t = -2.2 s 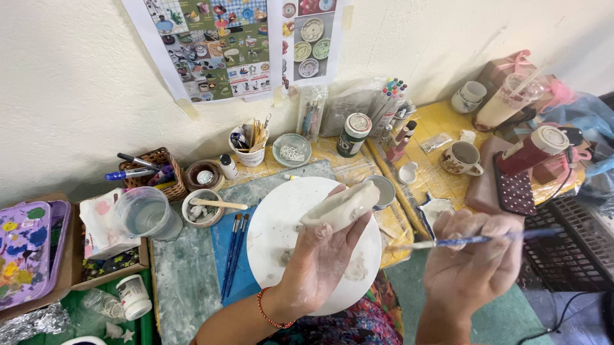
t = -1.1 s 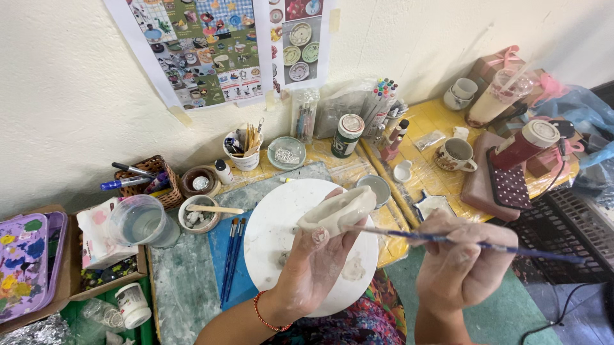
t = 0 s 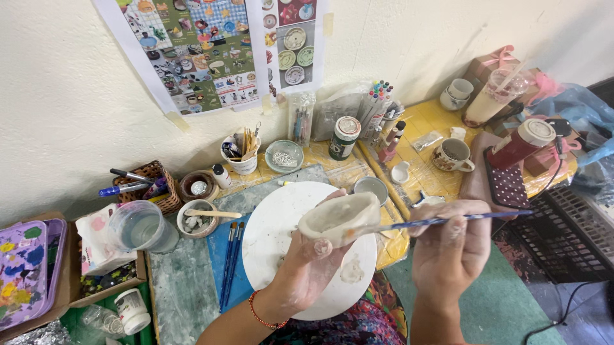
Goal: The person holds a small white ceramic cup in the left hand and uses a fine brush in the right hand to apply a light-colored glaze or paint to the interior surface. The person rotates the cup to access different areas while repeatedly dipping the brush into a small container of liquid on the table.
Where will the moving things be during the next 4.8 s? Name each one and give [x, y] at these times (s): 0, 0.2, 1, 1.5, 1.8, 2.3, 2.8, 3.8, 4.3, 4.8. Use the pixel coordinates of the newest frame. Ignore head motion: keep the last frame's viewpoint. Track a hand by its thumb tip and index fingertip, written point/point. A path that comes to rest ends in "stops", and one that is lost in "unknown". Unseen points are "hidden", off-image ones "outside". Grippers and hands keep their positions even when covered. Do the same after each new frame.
small white clay cup: [340, 218] [341, 216] [342, 219] [339, 218] [343, 219] [343, 220] [343, 220] [339, 216] [329, 203] [327, 201]
blue-handled fine paintbrush: [439, 221] [461, 220] [413, 232] [441, 237] [412, 232] [422, 245] [477, 251] [494, 243] [455, 259] [440, 271]
left hand: [326, 244]/[345, 192] [327, 233]/[347, 192] [320, 232]/[347, 196] [306, 225]/[349, 197] [309, 226]/[353, 197] [312, 225]/[356, 199] [324, 232]/[350, 195] [326, 230]/[346, 192] [302, 206]/[354, 195] [300, 200]/[351, 191]
right hand: [462, 221]/[449, 219] [483, 223]/[465, 226] [437, 232]/[429, 229] [461, 232]/[450, 236] [432, 233]/[426, 230] [441, 251]/[440, 243] [491, 252]/[489, 242] [503, 239]/[500, 230] [465, 261]/[467, 252] [441, 273]/[448, 259]

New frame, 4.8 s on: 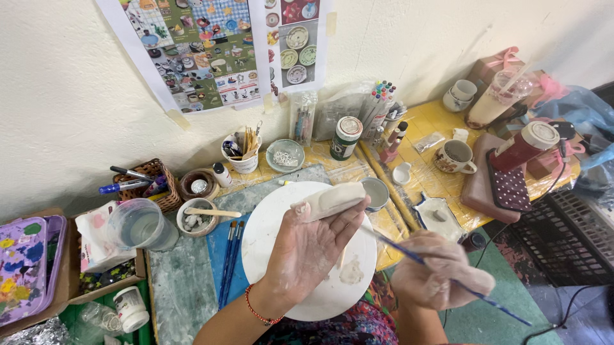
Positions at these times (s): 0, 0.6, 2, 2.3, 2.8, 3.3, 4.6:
small white clay cup: [329, 201] [327, 203] [332, 259] [333, 271] [355, 244] [344, 228] [317, 219]
blue-handled fine paintbrush: [443, 273] [435, 261] [408, 250] [401, 256] [442, 246] [424, 245] [447, 258]
left hand: [301, 200]/[353, 191] [313, 217]/[326, 182] [299, 303]/[332, 175] [293, 311]/[343, 190] [312, 278]/[317, 156] [338, 265]/[327, 162] [265, 223]/[340, 163]
right hand: [444, 275]/[451, 261] [448, 266]/[450, 252] [345, 258]/[393, 274] [340, 260]/[391, 264] [374, 237]/[408, 275] [369, 242]/[418, 263] [461, 267]/[427, 246]

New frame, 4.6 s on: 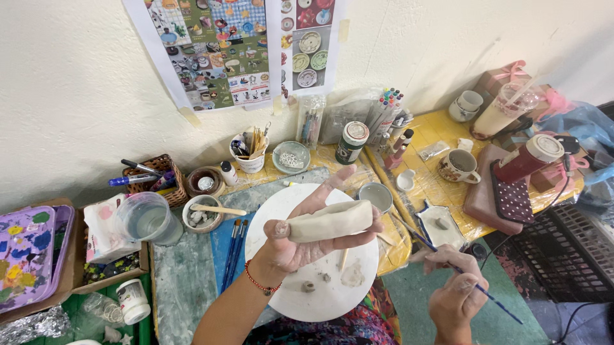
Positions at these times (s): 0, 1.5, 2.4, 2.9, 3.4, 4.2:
small white clay cup: [330, 221] [342, 235] [326, 228] [334, 227] [330, 205] [312, 209]
blue-handled fine paintbrush: [456, 267] [462, 262] [469, 262] [453, 277] [424, 257] [368, 280]
left hand: [281, 223]/[353, 168] [276, 264]/[350, 166] [286, 249]/[364, 178] [298, 247]/[358, 179] [347, 237]/[319, 166] [325, 244]/[302, 174]
right hand: [471, 277]/[436, 255] [361, 265]/[408, 286] [507, 303]/[467, 259] [489, 300]/[437, 268] [413, 253]/[406, 251] [356, 280]/[356, 276]

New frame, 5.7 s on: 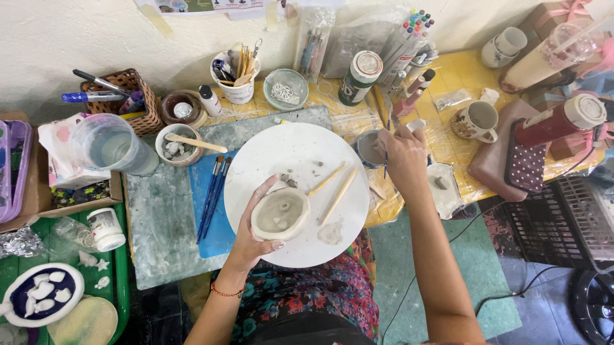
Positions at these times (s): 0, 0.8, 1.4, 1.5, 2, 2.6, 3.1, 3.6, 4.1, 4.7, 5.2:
blue-handled fine paintbrush: [388, 142] [360, 229] [424, 180] [406, 166] [441, 215] [381, 241] [382, 242] [381, 241] [380, 240] [376, 251] [372, 255]
left hand: [282, 244]/[275, 180] [288, 248]/[278, 178] [290, 251]/[281, 182] [290, 251]/[280, 183] [291, 249]/[281, 182] [292, 252]/[282, 184] stops
right hand: [375, 146]/[381, 144] [336, 240]/[334, 228] [417, 164]/[411, 166] [398, 155]/[400, 160] [431, 206]/[415, 213] [379, 232]/[373, 238] [380, 233]/[373, 239] [381, 230]/[373, 239] [377, 230]/[366, 240] [373, 236]/[366, 242] [365, 241]/[359, 244]

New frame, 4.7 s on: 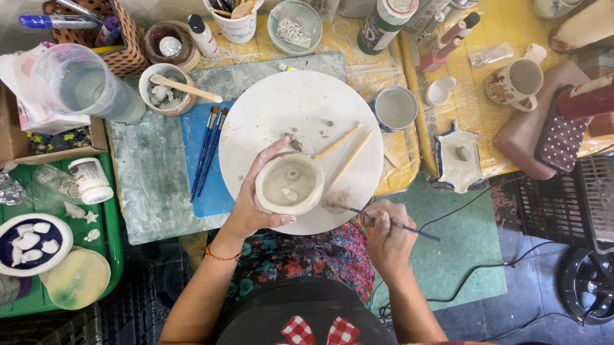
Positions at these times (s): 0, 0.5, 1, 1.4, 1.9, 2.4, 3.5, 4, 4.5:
blue-handled fine paintbrush: [386, 221] [381, 226] [379, 227] [377, 226] [392, 224] [399, 229] [401, 217] [401, 223] [384, 225]
right hand: [384, 206]/[376, 211] [376, 211]/[368, 213] [370, 213]/[368, 216] [371, 212]/[367, 217] [390, 211]/[376, 214] [395, 217]/[391, 215] [404, 206]/[393, 213] [400, 215]/[389, 213] [378, 207]/[373, 212]

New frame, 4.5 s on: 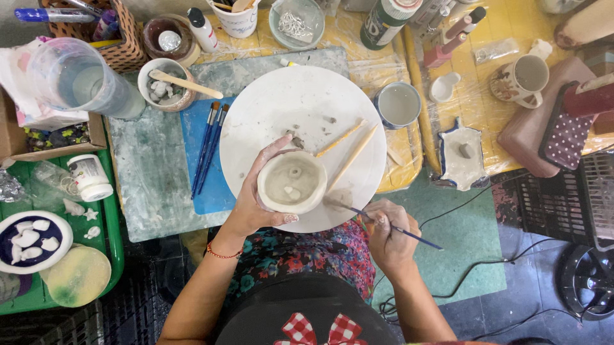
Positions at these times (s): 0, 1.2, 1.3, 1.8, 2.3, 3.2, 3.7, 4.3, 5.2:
blue-handled fine paintbrush: [387, 224] [374, 224] [378, 225] [378, 225] [385, 224] [394, 215] [403, 236] [392, 216] [379, 207]
right hand: [381, 206]/[375, 211] [366, 208]/[365, 214] [373, 206]/[372, 211] [368, 207]/[366, 214] [375, 205]/[373, 212] [392, 201]/[380, 202] [395, 231]/[390, 228] [393, 203]/[383, 211] [391, 194]/[376, 204]

